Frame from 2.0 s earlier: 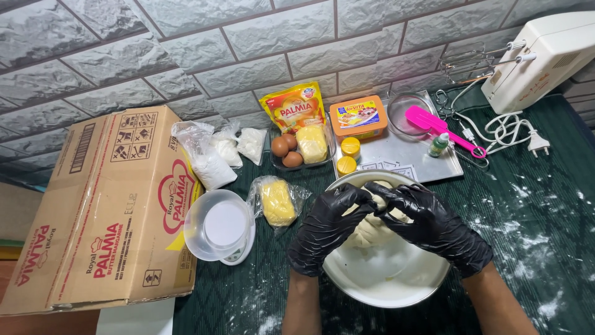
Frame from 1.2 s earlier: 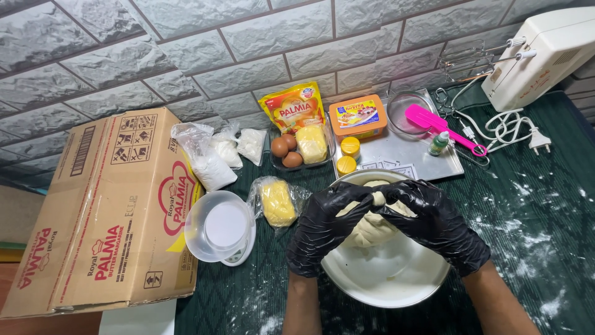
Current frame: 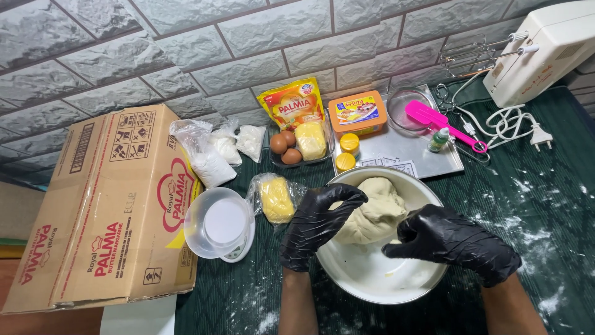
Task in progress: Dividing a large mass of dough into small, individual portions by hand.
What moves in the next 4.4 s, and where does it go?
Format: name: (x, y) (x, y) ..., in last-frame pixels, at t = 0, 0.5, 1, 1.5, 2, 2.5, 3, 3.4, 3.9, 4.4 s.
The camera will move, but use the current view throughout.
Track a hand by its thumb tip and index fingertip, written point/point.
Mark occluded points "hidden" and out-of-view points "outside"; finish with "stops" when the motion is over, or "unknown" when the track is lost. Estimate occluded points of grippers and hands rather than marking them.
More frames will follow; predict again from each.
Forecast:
small dough ball: (371, 226) (371, 250) stops
small dough ball: hidden hidden (379, 203) (381, 202) (380, 212) (383, 216) (390, 216) (382, 202) (378, 201) (378, 194)
left hand: (359, 203)/(362, 196) (359, 209)/(369, 197) (384, 213)/(386, 202) (387, 209)/(388, 201) (377, 203)/(386, 203) (366, 208)/(383, 202) (367, 210)/(383, 203) (375, 212)/(381, 192) (378, 198)/(377, 196) (372, 198)/(374, 192)
right hand: (390, 253)/(414, 248) (388, 221)/(396, 205) (381, 214)/(383, 196) (385, 215)/(383, 197) (386, 232)/(385, 214) (394, 237)/(392, 229) (411, 233)/(395, 216) (397, 207)/(383, 197) (381, 206)/(380, 199) (379, 199)/(378, 190)

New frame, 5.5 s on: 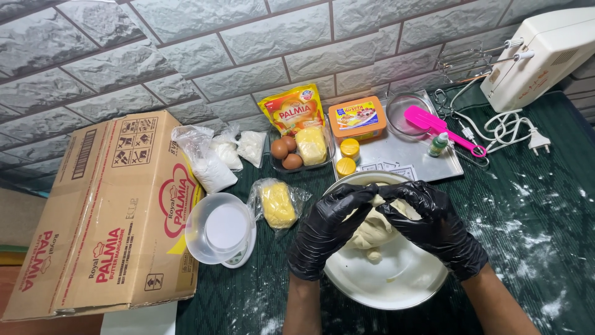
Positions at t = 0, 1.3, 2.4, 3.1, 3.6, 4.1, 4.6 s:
small dough ball: (377, 200) (371, 204) (371, 207) (374, 214) (378, 235) (387, 257) (387, 257)
left hand: (367, 206)/(378, 195) (363, 215)/(370, 199) (365, 211)/(371, 201) (369, 216)/(378, 208) (368, 225)/(377, 219) (367, 224)/(374, 214) (381, 221)/(382, 208)
right hand: (383, 206)/(381, 191) (378, 216)/(374, 199) (382, 210)/(375, 197) (375, 228)/(368, 205) (384, 243)/(384, 233) (396, 263)/(401, 264) (386, 224)/(396, 210)

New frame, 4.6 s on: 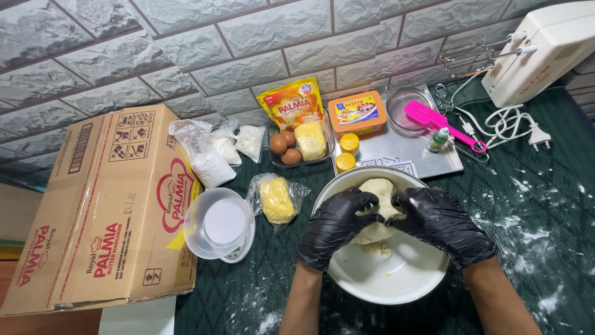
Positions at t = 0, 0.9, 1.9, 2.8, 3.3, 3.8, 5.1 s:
small dough ball: hidden (385, 202) (389, 202) (389, 222) (388, 211) (379, 204) (380, 203)
right hand: (385, 219)/(394, 204) (388, 211)/(391, 199) (396, 210)/(393, 202) (402, 228)/(397, 208) (399, 211)/(392, 203) (382, 213)/(376, 195) (384, 207)/(385, 196)

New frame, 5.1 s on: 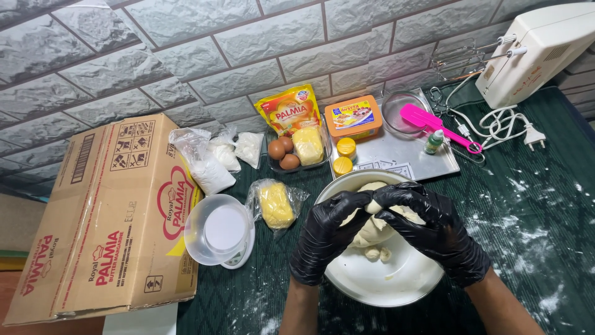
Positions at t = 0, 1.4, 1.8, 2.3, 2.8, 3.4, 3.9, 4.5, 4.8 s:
small dough ball: (374, 207) (373, 211) (376, 209) (376, 211) (377, 227) (405, 260) stops
small dough piece: hidden hidden hidden hidden hidden hidden (379, 217) (381, 204) (379, 202)
left hand: (368, 208)/(375, 197) (361, 214)/(369, 203) (365, 215)/(370, 202) (370, 216)/(375, 202) (360, 218)/(368, 209) (360, 216)/(365, 207) (388, 225)/(388, 206) (372, 210)/(382, 194) (370, 211)/(381, 193)
right hand: (379, 211)/(379, 200) (381, 218)/(377, 203) (382, 214)/(379, 201) (382, 217)/(382, 205) (376, 235)/(386, 230) (396, 223)/(398, 219) (382, 220)/(384, 206) (387, 212)/(390, 203) (387, 210)/(391, 205)

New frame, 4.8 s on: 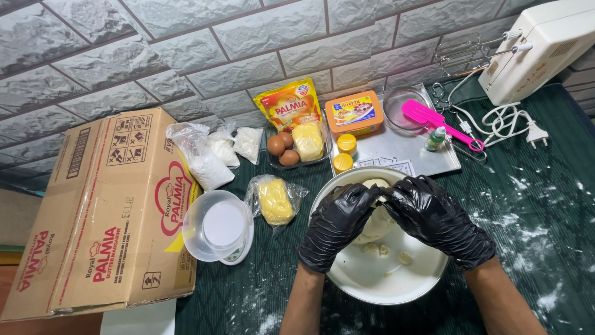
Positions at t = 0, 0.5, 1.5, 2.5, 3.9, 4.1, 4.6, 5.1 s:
small dough piece: (380, 199) (381, 200) (386, 202) (386, 215) (380, 209) (380, 213) (381, 203) (375, 198)
left hand: (371, 208)/(382, 190) (368, 209)/(382, 189) (375, 210)/(387, 193) (382, 220)/(387, 204) (380, 217)/(381, 199) (379, 220)/(382, 210) (372, 210)/(378, 198) (368, 194)/(372, 188)
right hand: (388, 207)/(392, 202) (387, 209)/(389, 199) (392, 211)/(384, 195) (395, 222)/(389, 203) (394, 203)/(397, 198) (395, 201)/(397, 198) (391, 198)/(390, 194) (385, 204)/(386, 197)

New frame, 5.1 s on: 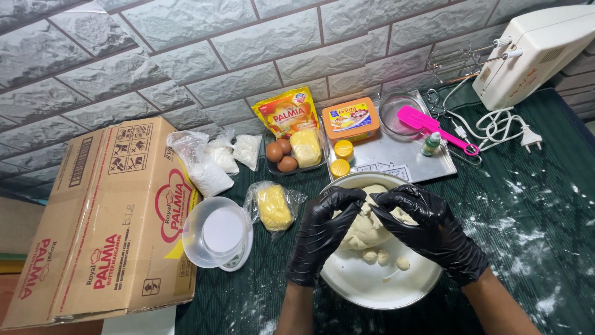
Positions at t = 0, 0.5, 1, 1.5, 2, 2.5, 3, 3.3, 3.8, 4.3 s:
left hand: (362, 200)/(365, 194) (362, 209)/(368, 202) (363, 205)/(366, 196) (366, 211)/(366, 203) (363, 208)/(363, 186) (367, 216)/(369, 198) (364, 213)/(364, 201) (364, 212)/(364, 193) (365, 207)/(369, 200) (367, 214)/(366, 202)

